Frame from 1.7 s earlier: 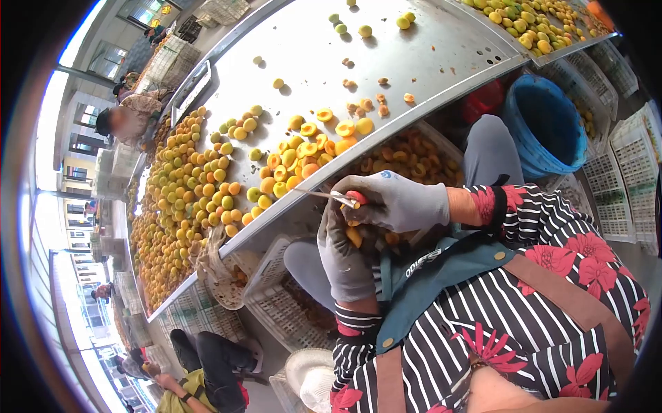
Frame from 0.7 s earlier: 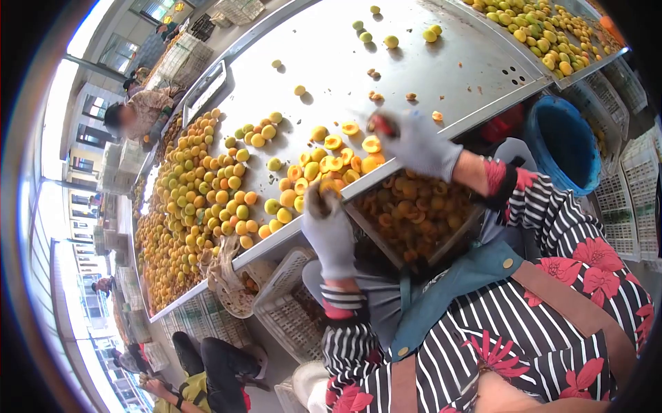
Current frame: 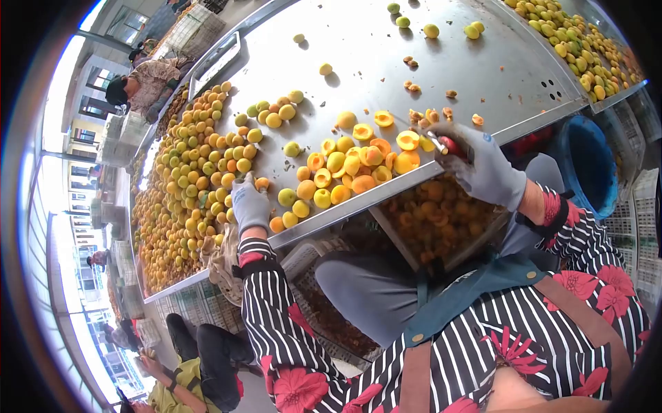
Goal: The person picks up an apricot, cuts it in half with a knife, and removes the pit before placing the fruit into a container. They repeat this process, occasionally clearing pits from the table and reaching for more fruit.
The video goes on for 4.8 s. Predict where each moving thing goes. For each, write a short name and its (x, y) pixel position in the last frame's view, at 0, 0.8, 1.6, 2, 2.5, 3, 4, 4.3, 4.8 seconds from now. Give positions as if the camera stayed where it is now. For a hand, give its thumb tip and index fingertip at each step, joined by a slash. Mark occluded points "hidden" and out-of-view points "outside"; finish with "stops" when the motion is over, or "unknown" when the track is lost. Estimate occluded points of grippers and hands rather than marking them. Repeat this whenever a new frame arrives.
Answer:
red-handled pitting knife: (442, 144) (410, 220) (431, 217) (428, 218) (413, 223) (395, 241) (374, 263) (365, 265) (379, 276)
orange apricot: (262, 184) (392, 214) (422, 228) (421, 226) (422, 230) (381, 256) (361, 278) (348, 276) (354, 293)
left hand: (260, 187)/(251, 177) (358, 209)/(382, 187) (395, 221)/(405, 195) (386, 228)/(408, 204) (388, 229)/(414, 216) (362, 256)/(382, 231) (330, 273)/(370, 261) (321, 279)/(350, 250) (336, 303)/(328, 254)
right hand: (442, 156)/(435, 129) (419, 230)/(407, 220) (442, 230)/(420, 219) (437, 229)/(418, 217) (421, 236)/(415, 223) (407, 258)/(392, 266) (380, 275)/(381, 259) (375, 278)/(372, 261) (386, 289)/(386, 277)

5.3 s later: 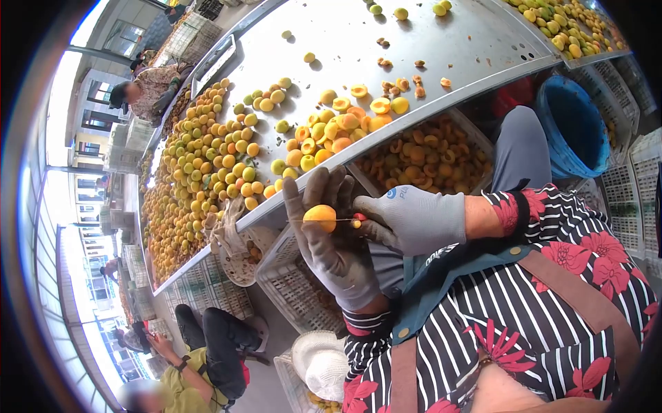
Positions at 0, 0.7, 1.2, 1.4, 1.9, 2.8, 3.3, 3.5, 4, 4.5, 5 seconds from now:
red-handled pitting knife: (353, 220) (361, 216) (363, 216) (367, 216) (365, 219) (384, 212) (362, 147) (363, 155) (378, 171) (365, 145) (356, 134)
orange apricot: (320, 219) (327, 213) (322, 214) (325, 213) (325, 215) (352, 192) (363, 183) (367, 187) (379, 196) (366, 182) (359, 147)
left hand: (297, 229)/(288, 181) (312, 222)/(301, 175) (313, 222)/(293, 183) (307, 227)/(306, 174) (325, 215)/(272, 193) (397, 209)/(385, 186) (340, 179)/(358, 165) (347, 178)/(357, 159) (371, 191)/(375, 168) (371, 175)/(359, 153) (361, 145)/(365, 142)
right hand: (361, 227)/(360, 214) (364, 227)/(366, 215) (368, 230)/(374, 225) (371, 226)/(373, 215) (369, 226)/(375, 218) (383, 217)/(375, 202) (362, 168)/(353, 152) (364, 175)/(356, 155) (378, 182)/(365, 165) (363, 164)/(366, 157) (367, 144)/(364, 131)

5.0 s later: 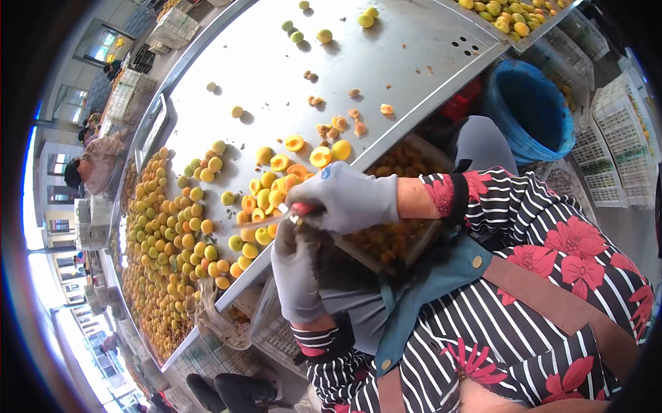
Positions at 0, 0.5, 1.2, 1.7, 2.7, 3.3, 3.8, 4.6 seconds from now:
red-handled pitting knife: (294, 212) (321, 122) (332, 150) (305, 183) (298, 259) (304, 261) (304, 268) (308, 277)
yellow apricot: (207, 226) (207, 226) (207, 229) (199, 244) (280, 271) (292, 272) (292, 278) (284, 290)
left hand: (301, 223)/(305, 212) (291, 205)/(276, 196) (210, 229)/(195, 223) (195, 252)/(195, 241) (276, 284)/(271, 250) (299, 280)/(289, 256) (305, 277)/(308, 260) (281, 291)/(283, 270)
right hand: (307, 218)/(301, 206) (329, 131)/(333, 119) (344, 153)/(340, 141) (305, 196)/(307, 186) (304, 277)/(299, 265) (309, 276)/(308, 258) (312, 278)/(311, 263) (312, 290)/(312, 276)

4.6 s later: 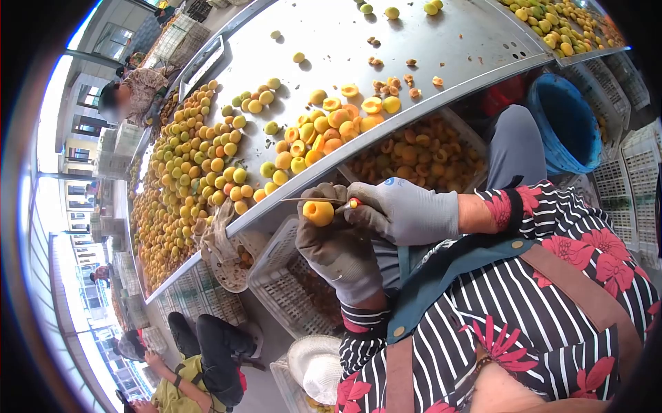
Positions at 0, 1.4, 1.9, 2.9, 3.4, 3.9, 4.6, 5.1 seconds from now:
red-handled pitting knife: (349, 203) (357, 203) (361, 203) (364, 209) (365, 213) (362, 210) (375, 209) (384, 235)
left hand: (315, 210)/(325, 189) (305, 210)/(300, 171) (314, 214)/(303, 175) (300, 222)/(308, 164) (340, 206)/(267, 182) (350, 214)/(316, 163) (363, 211)/(372, 187) (411, 223)/(393, 200)
right hand: (350, 217)/(351, 206) (364, 213)/(362, 197) (365, 221)/(366, 208) (367, 222)/(369, 208) (374, 223)/(372, 209) (363, 221)/(350, 196) (376, 215)/(374, 196) (385, 233)/(388, 217)

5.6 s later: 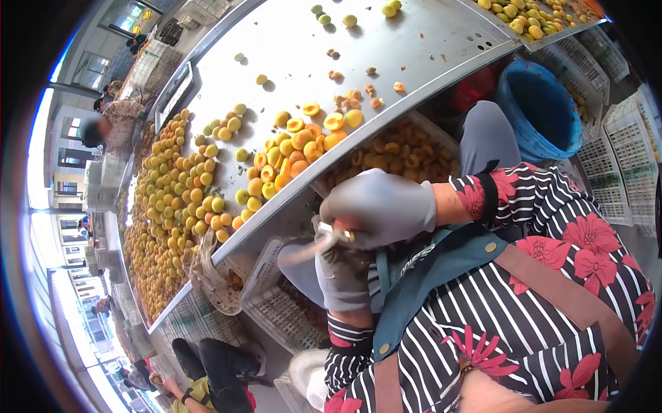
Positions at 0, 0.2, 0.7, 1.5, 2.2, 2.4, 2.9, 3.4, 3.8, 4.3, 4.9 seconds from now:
red-handled pitting knife: (336, 233) (340, 255) (335, 193) (332, 181) (331, 194) (337, 208) (340, 112) (340, 110) (346, 100) (326, 84) (362, 61)
yellow apricot: hidden (327, 207) (354, 227) (347, 221) (344, 227) (353, 235) (324, 205) (325, 185) (318, 176) (289, 143) (291, 156)
left hand: (336, 224)/(340, 205) (314, 219)/(331, 197) (330, 212)/(319, 189) (336, 222)/(306, 198) (342, 220)/(329, 194) (341, 222)/(341, 200) (308, 200)/(325, 185) (315, 183)/(312, 163) (319, 171)/(320, 156) (287, 142)/(289, 135) (276, 137)/(294, 139)
right hand: (344, 241)/(331, 220) (349, 248)/(330, 232) (334, 211)/(330, 197) (330, 204)/(317, 200) (333, 209)/(324, 193) (339, 220)/(324, 201) (326, 121)/(322, 133) (321, 129)/(313, 124) (329, 101)/(327, 109) (314, 76)/(309, 88) (351, 58)/(343, 71)

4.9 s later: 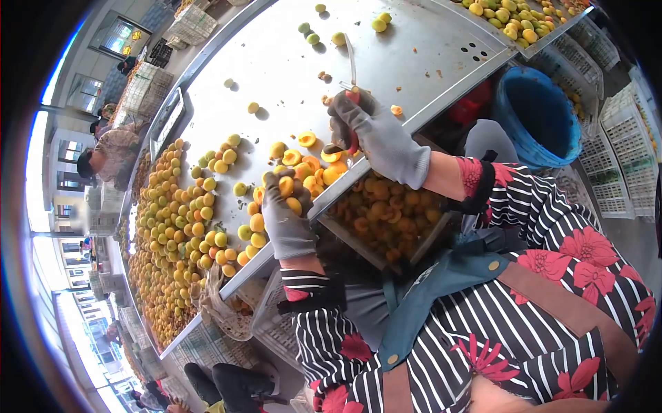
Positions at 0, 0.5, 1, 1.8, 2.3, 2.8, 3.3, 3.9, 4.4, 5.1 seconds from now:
red-handled pitting knife: (352, 97) (393, 92) (368, 96) (386, 97) stops
yellow apricot: (289, 194) (275, 220) hidden hidden hidden hidden hidden hidden hidden hidden
handful of apricot halves: (299, 173) (299, 173) (299, 173) (292, 186) (282, 181) (270, 172) (306, 104) (592, 228) hidden hidden
small bunch of apricot halves: hidden hidden hidden hidden hidden hidden hidden (274, 156) (274, 156) (287, 166)
left hand: (271, 176)/(290, 177) (263, 204)/(260, 194) (253, 220)/(251, 211) (283, 219)/(258, 198) (290, 205)/(264, 170) (292, 178)/(261, 160) (299, 108)/(270, 87) (592, 242)/(592, 195) (332, 149)/(314, 130) (275, 186)/(270, 170)
right hand: (340, 96)/(333, 109) (383, 90)/(377, 102) (371, 100)/(372, 92) (342, 166)/(321, 146) (309, 188)/(288, 157) (267, 158)/(273, 153) (306, 92)/(302, 81) (599, 217)/(601, 205) (424, 138)/(404, 114) (299, 169)/(281, 148)

